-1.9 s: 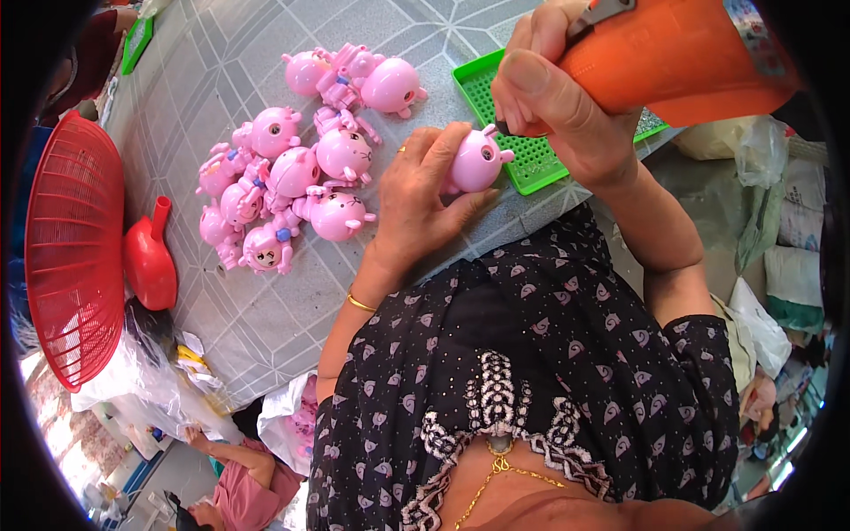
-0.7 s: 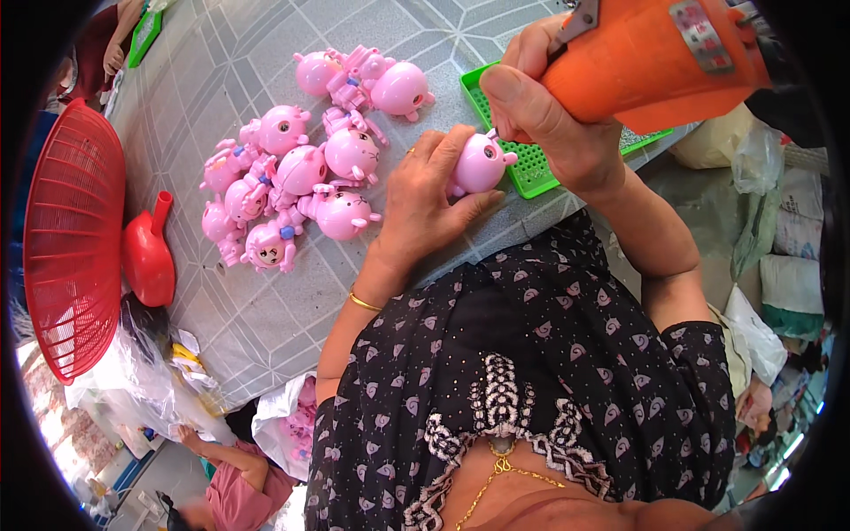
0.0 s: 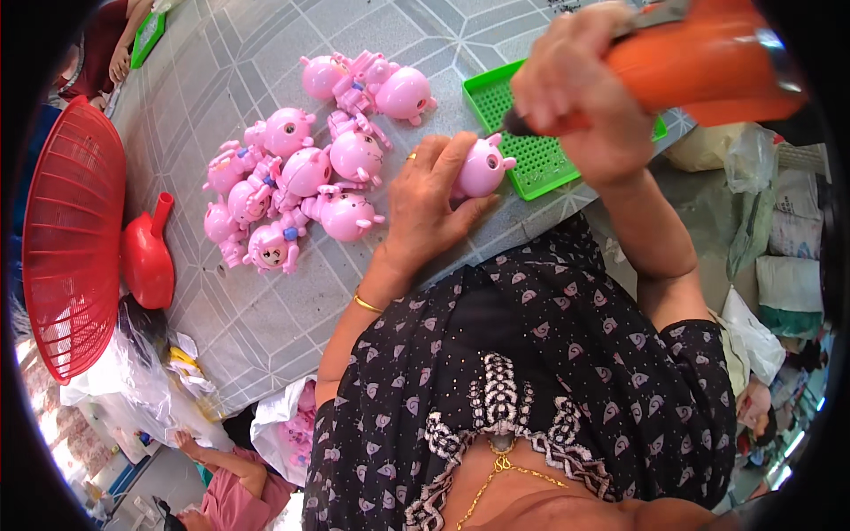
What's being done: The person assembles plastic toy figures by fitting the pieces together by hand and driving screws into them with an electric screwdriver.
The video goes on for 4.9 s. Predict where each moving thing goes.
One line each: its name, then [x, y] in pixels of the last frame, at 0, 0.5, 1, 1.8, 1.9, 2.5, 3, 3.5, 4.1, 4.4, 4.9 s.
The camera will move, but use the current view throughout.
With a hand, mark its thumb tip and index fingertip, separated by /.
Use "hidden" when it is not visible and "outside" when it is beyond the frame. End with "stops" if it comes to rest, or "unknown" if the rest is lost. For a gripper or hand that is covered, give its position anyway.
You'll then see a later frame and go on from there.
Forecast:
orange electric screwdriver: [671, 73] [655, 87] [640, 83] [620, 65] [609, 60] [608, 53] [609, 60] [551, 58] [672, 75] [669, 114] [665, 118]
right hand: [529, 58]/[572, 67] [539, 87]/[572, 85] [496, 88]/[537, 85] [478, 76]/[528, 102] [471, 75]/[521, 99] [477, 79]/[517, 94] [475, 76]/[517, 91] [428, 108]/[454, 77] [589, 59]/[608, 61] [588, 102]/[607, 97] [587, 106]/[608, 102]

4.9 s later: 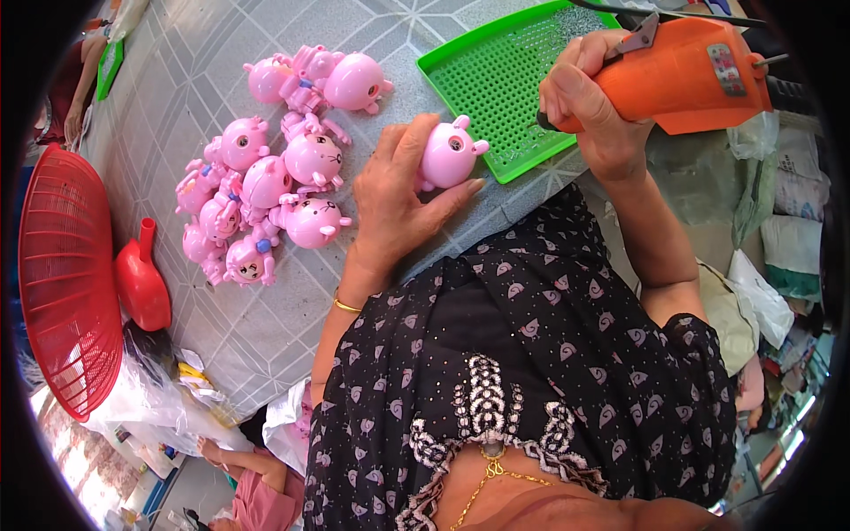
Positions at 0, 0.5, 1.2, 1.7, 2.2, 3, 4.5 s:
orange electric screwdriver: [657, 82] [689, 86] [651, 79] [678, 88] [694, 120] [631, 142] [642, 133]
left hand: [468, 184]/[435, 119] [470, 181]/[436, 121] [479, 179]/[437, 122] [471, 177]/[434, 119] [478, 184]/[426, 126] [457, 179]/[433, 174] [474, 184]/[416, 123]
right hand: [558, 73]/[584, 66] [613, 53]/[632, 66] [569, 68]/[588, 68] [598, 62]/[612, 66] [660, 83]/[650, 103] [568, 133]/[579, 114] [573, 113]/[592, 90]

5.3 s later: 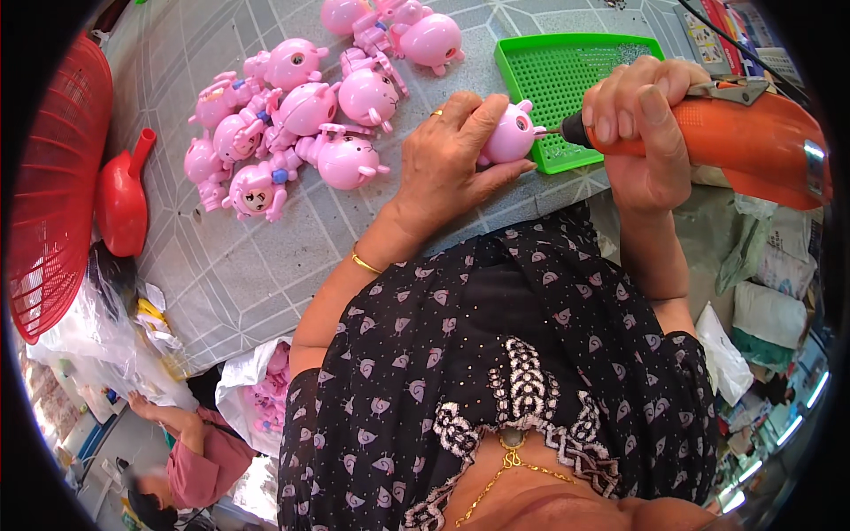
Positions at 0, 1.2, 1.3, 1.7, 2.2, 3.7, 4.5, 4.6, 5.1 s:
orange electric screwdriver: [711, 133] [748, 100] [739, 96] [701, 91] [692, 104] [803, 160] stops
pink plastic toy figure: [505, 134] [427, 100] [423, 94] [350, 96] [307, 19] [409, 28] outside outside [310, 26]
left hand: [526, 168]/[506, 100] [384, 63]/[433, 57] [353, 54]/[431, 51] [267, 79]/[369, 50] [192, 15]/outside [125, 96]/outside [160, 41]/outside [184, 65]/outside [222, 184]/[188, 109]
right hand: [640, 91]/[655, 104] [689, 49]/[700, 61] [678, 49]/[690, 61] [637, 58]/[643, 61] [628, 72]/[631, 75] [512, 139]/[445, 35] [525, 22]/[416, 43] [533, 10]/[432, 39] [454, 24]/[381, 79]

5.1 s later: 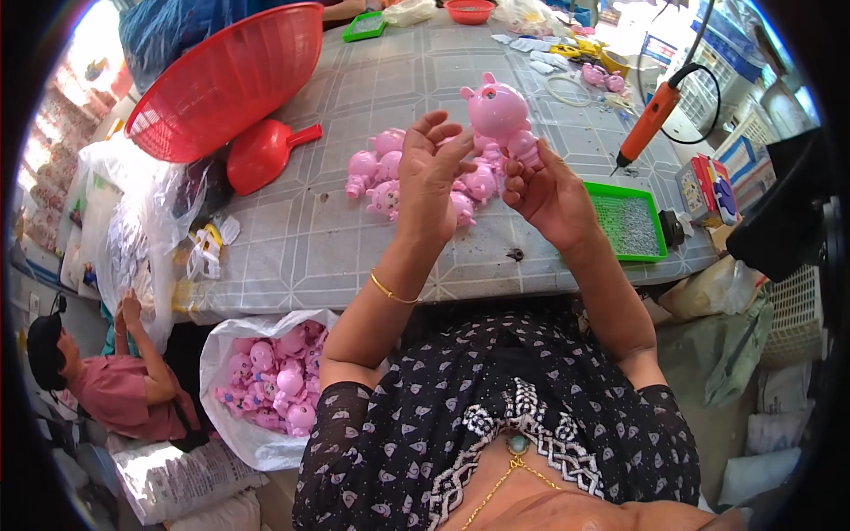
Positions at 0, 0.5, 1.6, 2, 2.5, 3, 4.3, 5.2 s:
orange electric screwdriver: [649, 122] [649, 122] [649, 122] [649, 122] [649, 122] [675, 142] [638, 172] [623, 182]
pink plastic toy figure: [503, 119] [271, 299] hidden hidden hidden hidden hidden hidden
pink plastic toy figure: [526, 167] [526, 167] [526, 167] [531, 153] [520, 193] [494, 221] [510, 233] [525, 218]
left hand: [469, 134]/[446, 115] [256, 287]/[257, 267] [321, 312]/[306, 295] [491, 229]/[491, 210] [529, 197]/[520, 172] [467, 191]/[504, 192] [490, 196]/[525, 212] [545, 239]/[510, 180]
right hand: [544, 140]/[517, 148] [441, 254]/[426, 237] [549, 204]/[555, 179] [525, 160]/[534, 143] [534, 230]/[545, 180] [649, 143]/[653, 143] [592, 188]/[589, 182] [563, 202]/[563, 190]

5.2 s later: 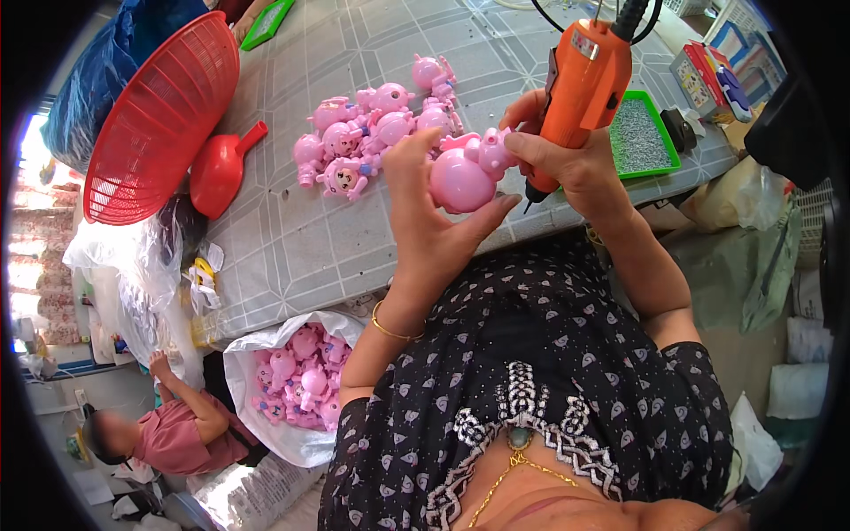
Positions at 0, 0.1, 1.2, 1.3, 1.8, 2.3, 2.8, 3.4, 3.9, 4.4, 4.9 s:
orange electric screwdriver: [575, 104] [579, 104] [644, 47] [644, 45] [623, 33] [626, 40] [635, 38] [684, 33] [700, 65] [629, 36] [562, 28]
pink plastic toy figure: [471, 171] [475, 175] [486, 147] [488, 138] [513, 134] [518, 141] [513, 141] [528, 158] [523, 161] [517, 148] [517, 147]
left hand: [502, 193]/[436, 133] [504, 192]/[458, 140] [477, 147]/[490, 135] [481, 133]/[493, 127] [531, 154]/[516, 133] [527, 166]/[517, 133] [521, 171]/[512, 129] [528, 189]/[520, 144] [518, 186]/[516, 148] [522, 176]/[515, 136] [530, 178]/[521, 136]
right hand: [511, 141]/[509, 124] [511, 140]/[512, 124] [611, 41]/[622, 46] [612, 42]/[623, 43] [621, 55]/[626, 58] [599, 48]/[612, 51] [616, 42]/[630, 46] [609, 64]/[622, 74] [613, 71]/[620, 81] [611, 65]/[619, 72] [589, 55]/[594, 61]

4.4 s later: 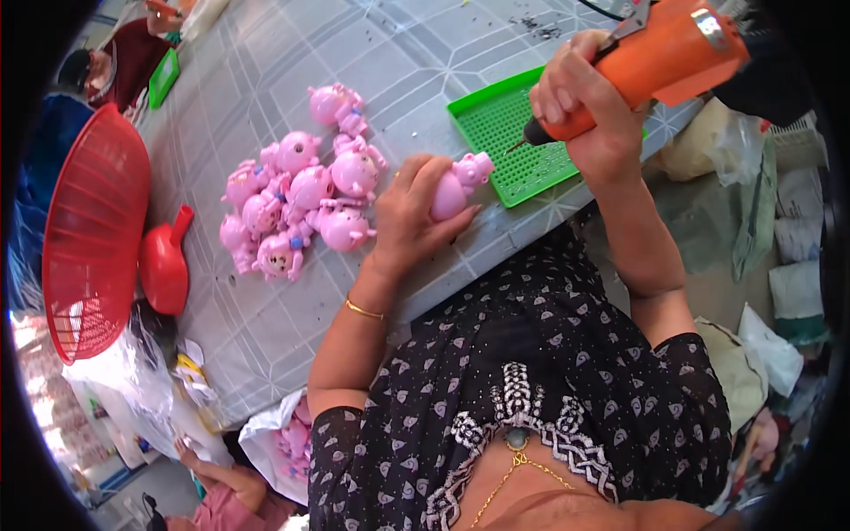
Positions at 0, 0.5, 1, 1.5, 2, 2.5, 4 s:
orange electric screwdriver: [644, 69] [598, 63] [582, 74] [577, 83] [576, 73] [543, 92] [564, 88]
left hand: [471, 207]/[450, 164] [480, 212]/[457, 165] [482, 214]/[460, 165] [485, 215]/[463, 164] [481, 201]/[454, 162] [455, 192]/[449, 182] [485, 204]/[441, 156]
right hand: [569, 62]/[581, 68] [535, 60]/[543, 67] [520, 75]/[531, 82] [515, 92]/[521, 91] [526, 74]/[523, 78] [499, 92]/[488, 95] [538, 66]/[513, 68]

